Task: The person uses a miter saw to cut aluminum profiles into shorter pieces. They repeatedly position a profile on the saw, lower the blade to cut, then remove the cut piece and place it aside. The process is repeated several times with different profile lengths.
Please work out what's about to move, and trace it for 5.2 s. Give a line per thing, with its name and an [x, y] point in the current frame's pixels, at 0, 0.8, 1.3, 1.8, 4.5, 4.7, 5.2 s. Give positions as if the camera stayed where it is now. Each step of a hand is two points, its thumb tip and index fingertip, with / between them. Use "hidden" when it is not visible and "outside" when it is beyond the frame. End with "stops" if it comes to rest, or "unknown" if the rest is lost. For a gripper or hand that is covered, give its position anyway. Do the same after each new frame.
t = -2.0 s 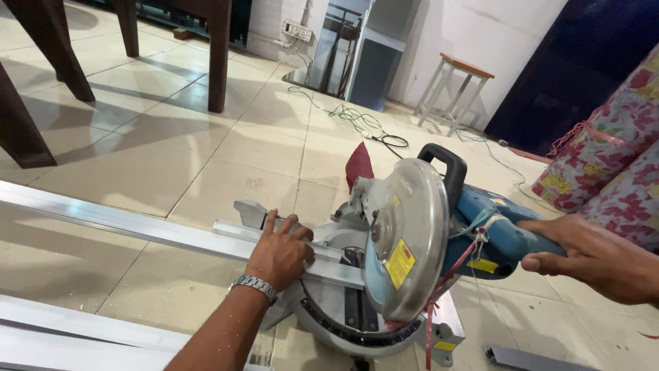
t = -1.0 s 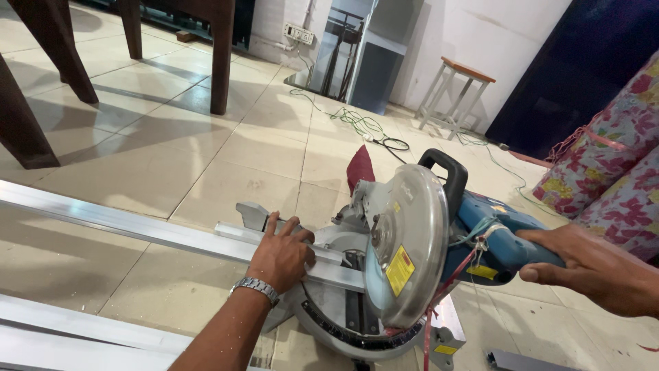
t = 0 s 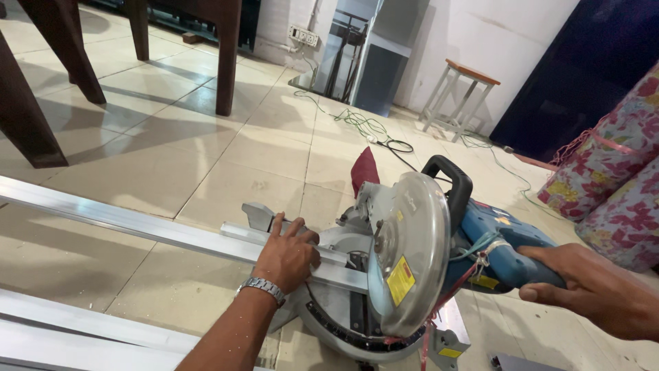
long silver aluminum profile: [187, 237] [182, 236] [183, 236] [185, 237] outside outside [265, 363]
miter saw with blue and silver pivoting head: [448, 247] [447, 249] [447, 249] [455, 231] [502, 153] stops
left hand: [307, 265]/[312, 271] [308, 262]/[311, 271] [308, 261]/[311, 270] [310, 266]/[313, 272] outside outside outside
right hand: [511, 285]/[524, 283] [510, 292]/[521, 269] [507, 291]/[517, 275] [541, 256]/[526, 230] outside outside outside

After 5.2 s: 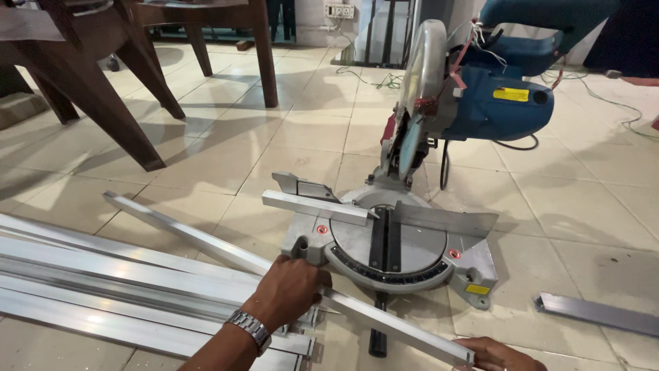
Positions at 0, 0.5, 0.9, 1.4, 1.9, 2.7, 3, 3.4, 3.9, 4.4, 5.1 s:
long silver aluminum profile: [270, 272] [317, 284] [337, 287] [332, 281] [330, 279] [336, 289] [314, 262] [318, 238] [554, 83] [658, 314] [654, 316]
left hand: [317, 299]/[324, 291] [300, 281]/[310, 273] [297, 275]/[308, 271] [316, 275]/[317, 271] [344, 279]/[345, 279] [269, 293]/[272, 275] [286, 263]/[283, 247] [331, 257]/[337, 222] [341, 245]/[356, 212] [356, 250]/[370, 218] [356, 255]/[363, 226]
right hand: [456, 362]/[454, 336] [526, 360]/[525, 336] [552, 357]/[556, 334] [546, 355]/[550, 338] [507, 340]/[507, 316] [507, 332]/[512, 314] [519, 337]/[516, 306] [520, 324]/[526, 296] [606, 307]/[617, 295] outside outside

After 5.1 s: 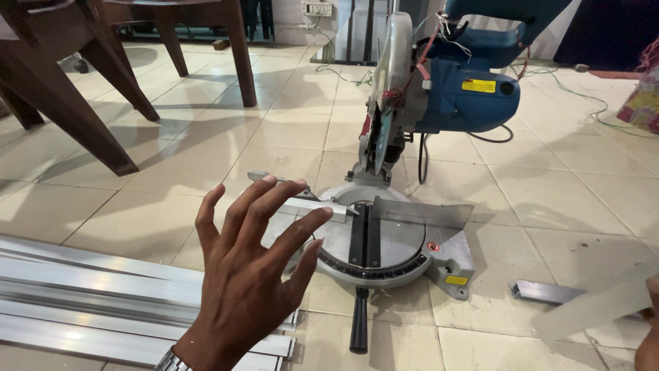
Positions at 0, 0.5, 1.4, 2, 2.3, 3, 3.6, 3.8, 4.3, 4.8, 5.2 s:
long silver aluminum profile: [618, 296] [608, 299] [544, 306] [443, 296] [369, 303] [308, 284] [250, 280] [244, 277] [225, 269] [220, 263] [219, 272]
left hand: [318, 250]/[324, 220] [317, 249]/[324, 224] [373, 335]/[388, 284] [249, 285]/[267, 248] [285, 308]/[298, 265] [259, 282]/[285, 263] [212, 275]/[237, 265] [224, 274]/[247, 266] [230, 275]/[261, 261] [238, 276]/[275, 251] [241, 276]/[270, 262]
right hand: [626, 291]/[638, 287] [613, 289]/[637, 280] [489, 310]/[505, 297] [590, 306]/[573, 302] [496, 309]/[485, 299] [515, 305]/[513, 300] [501, 315]/[519, 301] [482, 320]/[497, 302] [452, 324]/[450, 310] [460, 314]/[469, 292] [457, 311]/[459, 293]

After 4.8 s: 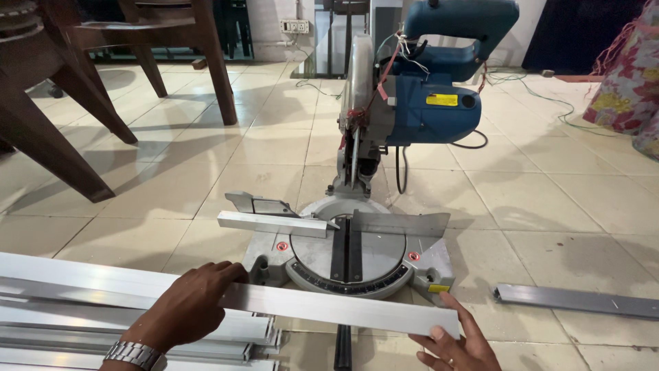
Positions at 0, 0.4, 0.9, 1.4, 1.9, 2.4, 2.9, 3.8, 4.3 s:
long silver aluminum profile: [191, 292] [190, 301] [193, 301] [190, 286] [188, 287] [200, 283] [178, 259] [147, 240] [158, 221]
left hand: [209, 304]/[247, 276] [213, 303]/[243, 287] [218, 304]/[247, 286] [212, 293]/[240, 277] [206, 288]/[235, 276] [218, 290]/[246, 271] [208, 263]/[227, 254] [249, 257]/[261, 243] [253, 243]/[268, 230]
right hand: [437, 326]/[446, 302] [434, 323]/[436, 304] [443, 317]/[448, 302] [431, 329]/[436, 310] [425, 339]/[427, 319] [426, 325]/[442, 300] [380, 282]/[384, 257] [336, 265]/[342, 246] [321, 239]/[324, 226]

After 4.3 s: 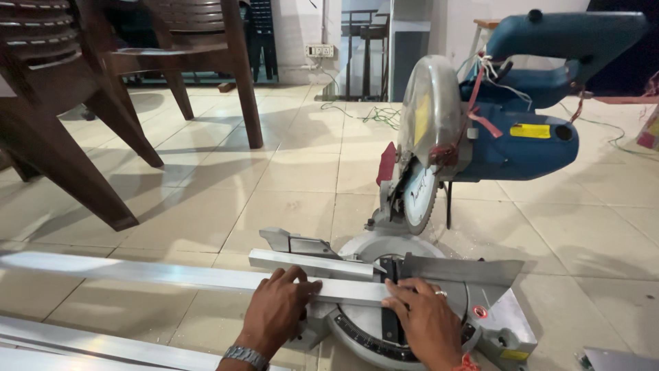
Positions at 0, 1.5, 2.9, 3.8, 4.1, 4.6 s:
long silver aluminum profile: [191, 276] [227, 262] [212, 266] [171, 273] [201, 277] [194, 278]
miter saw with blue and silver pivoting head: [482, 120] [482, 120] [481, 122] [478, 224] stops
left hand: [302, 304]/[318, 286] [329, 288]/[341, 277] [323, 285]/[333, 278] [297, 294]/[312, 286] [301, 288]/[311, 288] [298, 287]/[308, 288]
right hand: [386, 302]/[387, 283] [394, 293]/[413, 275] [554, 36]/[544, 21] [549, 252]/[551, 238] [544, 252]/[548, 236] [551, 241]/[551, 235]

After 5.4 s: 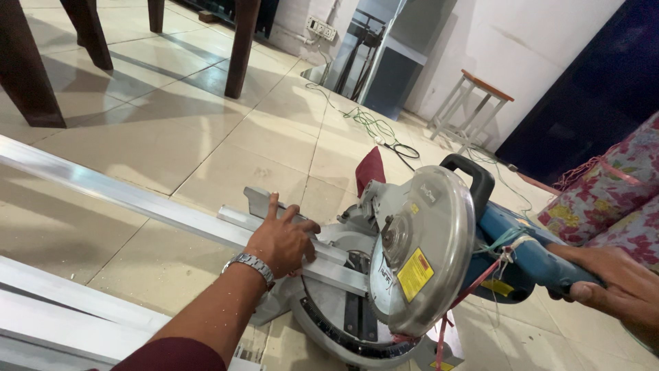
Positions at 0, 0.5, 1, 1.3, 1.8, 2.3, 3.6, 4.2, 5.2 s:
miter saw with blue and silver pivoting head: [464, 246] [463, 249] [464, 248] [475, 232] [480, 224] [472, 231] [461, 247] [461, 248] [454, 254]
right hand: [559, 281]/[545, 274] [555, 286]/[546, 281] [560, 293]/[551, 282] [581, 261]/[555, 252] [566, 233]/[565, 239] [555, 247]/[569, 254] [538, 283]/[543, 276] [536, 287]/[542, 282] [531, 304]/[535, 296]

